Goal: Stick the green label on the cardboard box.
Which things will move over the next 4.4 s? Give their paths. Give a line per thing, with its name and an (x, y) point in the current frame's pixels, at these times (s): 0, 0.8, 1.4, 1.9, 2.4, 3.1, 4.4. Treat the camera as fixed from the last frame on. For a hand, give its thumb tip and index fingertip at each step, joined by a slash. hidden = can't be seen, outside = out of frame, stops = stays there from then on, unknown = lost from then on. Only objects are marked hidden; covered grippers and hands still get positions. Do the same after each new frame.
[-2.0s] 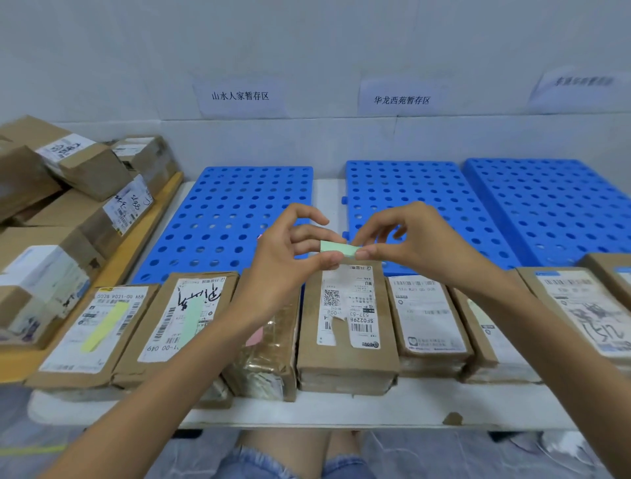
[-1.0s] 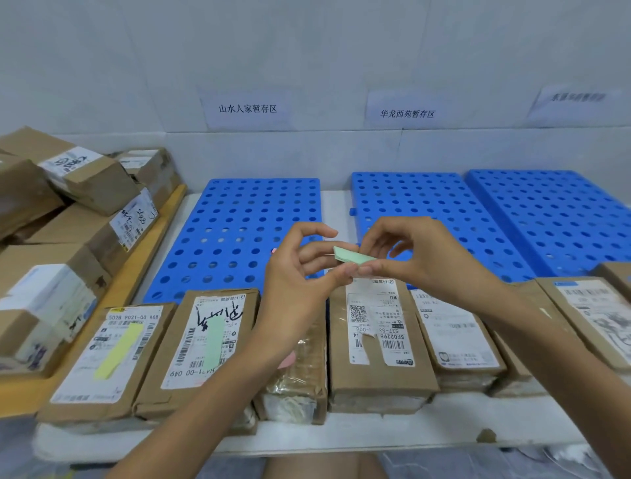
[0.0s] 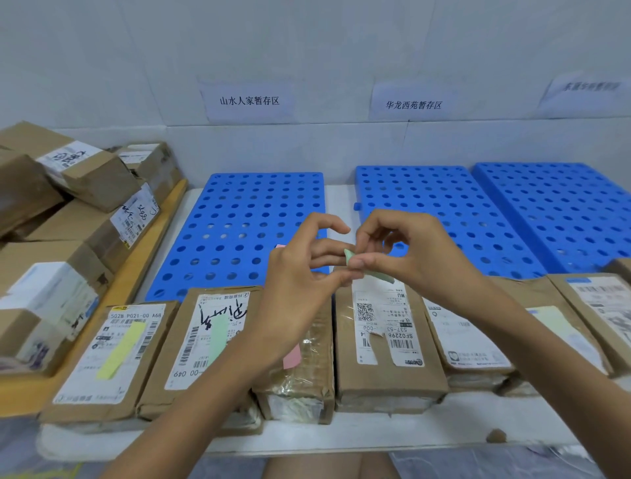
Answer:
green sticky note pad: (369, 269) (383, 273) (381, 277) (375, 272) (357, 253) (314, 268) (312, 268)
green label strip: hidden hidden hidden hidden (379, 235) (373, 317) (375, 316)
left hand: (363, 272)/(349, 235) (376, 276)/(363, 236) (373, 277)/(360, 237) (370, 275)/(359, 239) (346, 259)/(340, 248) (300, 268)/(292, 259) (299, 266)/(291, 258)
right hand: (344, 264)/(358, 254) (363, 268)/(370, 260) (362, 266)/(367, 259) (366, 254)/(371, 260) (395, 230)/(397, 236) (387, 330)/(387, 331) (381, 354)/(358, 278)

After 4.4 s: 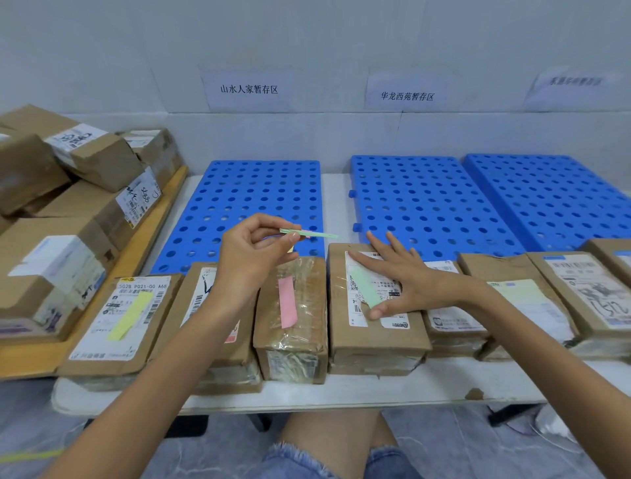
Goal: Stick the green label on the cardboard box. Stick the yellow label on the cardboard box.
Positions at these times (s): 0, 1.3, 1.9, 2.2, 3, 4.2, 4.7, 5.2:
green sticky note pad: (308, 233) hidden hidden hidden (264, 243) stops
yellow sticky note pad: (290, 250) (289, 241) (293, 213) (322, 197) (457, 232) (468, 256) (479, 266) (482, 268)
left hand: (296, 236)/(289, 229) (301, 251)/(284, 238) (299, 223)/(288, 214) (328, 204)/(326, 193) (451, 236)/(449, 217) (461, 258)/(459, 230) (471, 266)/(467, 233) (471, 268)/(470, 235)
right hand: (370, 318)/(350, 251) (305, 224)/(324, 231) (312, 196)/(316, 204) (344, 195)/(345, 194) (468, 244)/(464, 226) (468, 244)/(469, 244) (464, 254)/(469, 253) (465, 255)/(466, 252)

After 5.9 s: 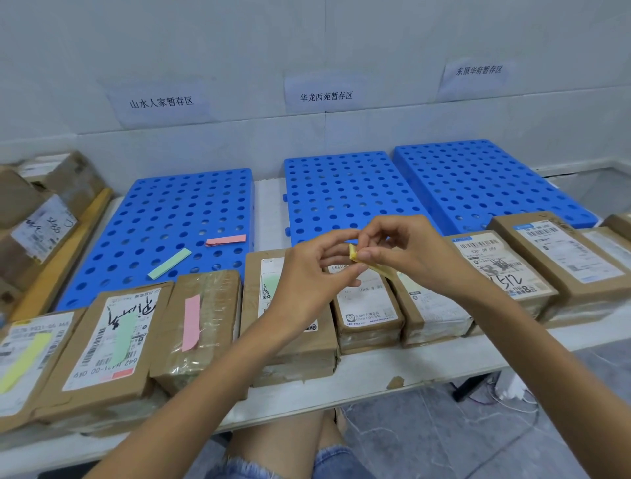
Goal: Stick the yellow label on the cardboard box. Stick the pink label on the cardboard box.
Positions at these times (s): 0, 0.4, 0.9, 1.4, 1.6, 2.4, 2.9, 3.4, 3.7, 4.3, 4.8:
yellow sticky note pad: (374, 265) (354, 254) (341, 241) (345, 241) (343, 238) (300, 235) (317, 243) (313, 243) (303, 226) (230, 255) (243, 254)
pink sticky note pad: (226, 239) (226, 239) (226, 239) (226, 239) (226, 239) (226, 239) (226, 239) (226, 239) (226, 239) (226, 239) (234, 228)
yellow label strip: hidden hidden hidden hidden hidden (364, 267) (354, 288) (357, 296) stops
left hand: (366, 267)/(364, 232) (367, 264)/(364, 236) (354, 252)/(352, 224) (354, 253)/(349, 226) (351, 249)/(345, 228) (284, 232)/(285, 225) (301, 239)/(301, 231) (298, 239)/(299, 230) (286, 225)/(289, 214) (195, 251)/(199, 251) (208, 244)/(200, 233)
right hand: (354, 256)/(358, 254) (354, 253)/(359, 256) (347, 241)/(347, 240) (350, 236)/(349, 239) (349, 236)/(348, 238) (370, 267)/(367, 266) (354, 302)/(356, 297) (352, 325)/(338, 268) (326, 217)/(318, 217) (239, 246)/(240, 248) (241, 231)/(250, 227)

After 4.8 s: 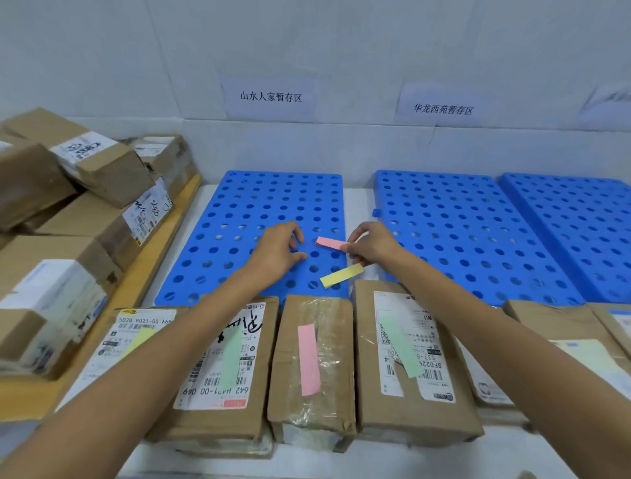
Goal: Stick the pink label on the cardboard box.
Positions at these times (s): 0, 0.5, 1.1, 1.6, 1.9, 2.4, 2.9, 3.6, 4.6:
pink sticky note pad: (333, 244) (402, 235) (592, 325) outside outside (607, 327) (617, 336) (621, 337) outside
left hand: (305, 257)/(299, 243) (396, 244)/(393, 230) (565, 320)/(558, 304) (622, 359)/(623, 337) (613, 352)/(613, 335) (606, 337)/(609, 324) (600, 332)/(591, 314) (603, 336)/(600, 317) (617, 344)/(621, 333)
right hand: (341, 248)/(351, 246) (417, 240)/(416, 237) (579, 314)/(578, 309) outside/(617, 335) (616, 336)/(605, 333) (593, 320)/(586, 317) (602, 316)/(596, 313) (614, 321)/(587, 317) (622, 342)/(613, 335)

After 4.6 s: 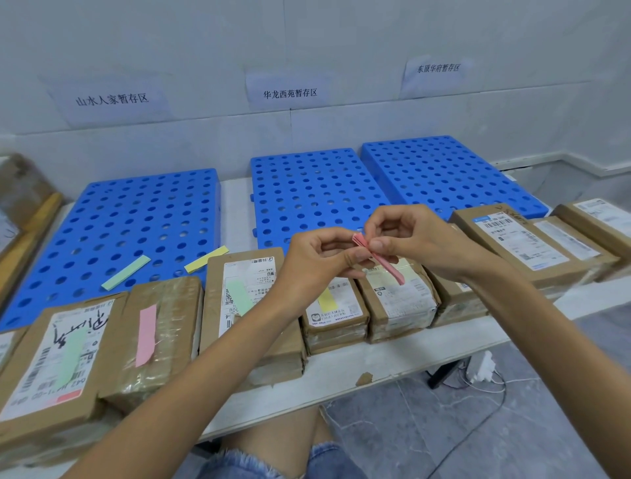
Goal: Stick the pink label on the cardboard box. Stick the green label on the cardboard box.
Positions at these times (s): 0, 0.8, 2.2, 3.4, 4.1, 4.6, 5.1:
green sticky note pad: (126, 273) (126, 273) (126, 273) (126, 273) (123, 272) (121, 271) (124, 230)
pink sticky note pad: (379, 259) (380, 256) (325, 232) (293, 266) (211, 200) (198, 242) (195, 244)
left hand: (367, 250)/(369, 241) (368, 248)/(371, 239) (304, 238)/(312, 231) (265, 272)/(279, 263) (187, 203)/(193, 198) (149, 264)/(137, 254) (145, 234)/(139, 222)
right hand: (365, 247)/(366, 245) (366, 242)/(366, 242) (390, 278)/(391, 277) (377, 299)/(392, 273) (229, 202)/(226, 201) (211, 234)/(214, 234) (178, 211)/(185, 215)

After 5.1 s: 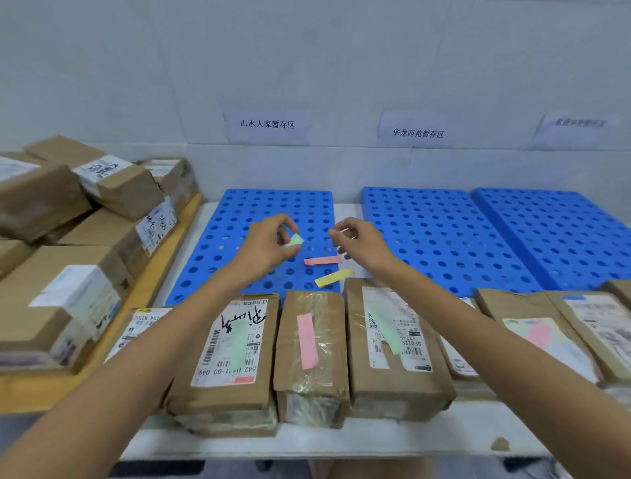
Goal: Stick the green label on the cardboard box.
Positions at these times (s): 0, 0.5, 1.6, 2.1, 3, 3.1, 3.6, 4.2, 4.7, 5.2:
green sticky note pad: (293, 241) (483, 257) outside outside outside outside outside outside outside outside
left hand: (298, 246)/(296, 235) (448, 261)/(449, 242) outside outside outside outside outside outside (626, 295)/outside outside
right hand: (329, 231)/(331, 235) (493, 248)/(490, 245) outside outside outside outside outside outside outside outside

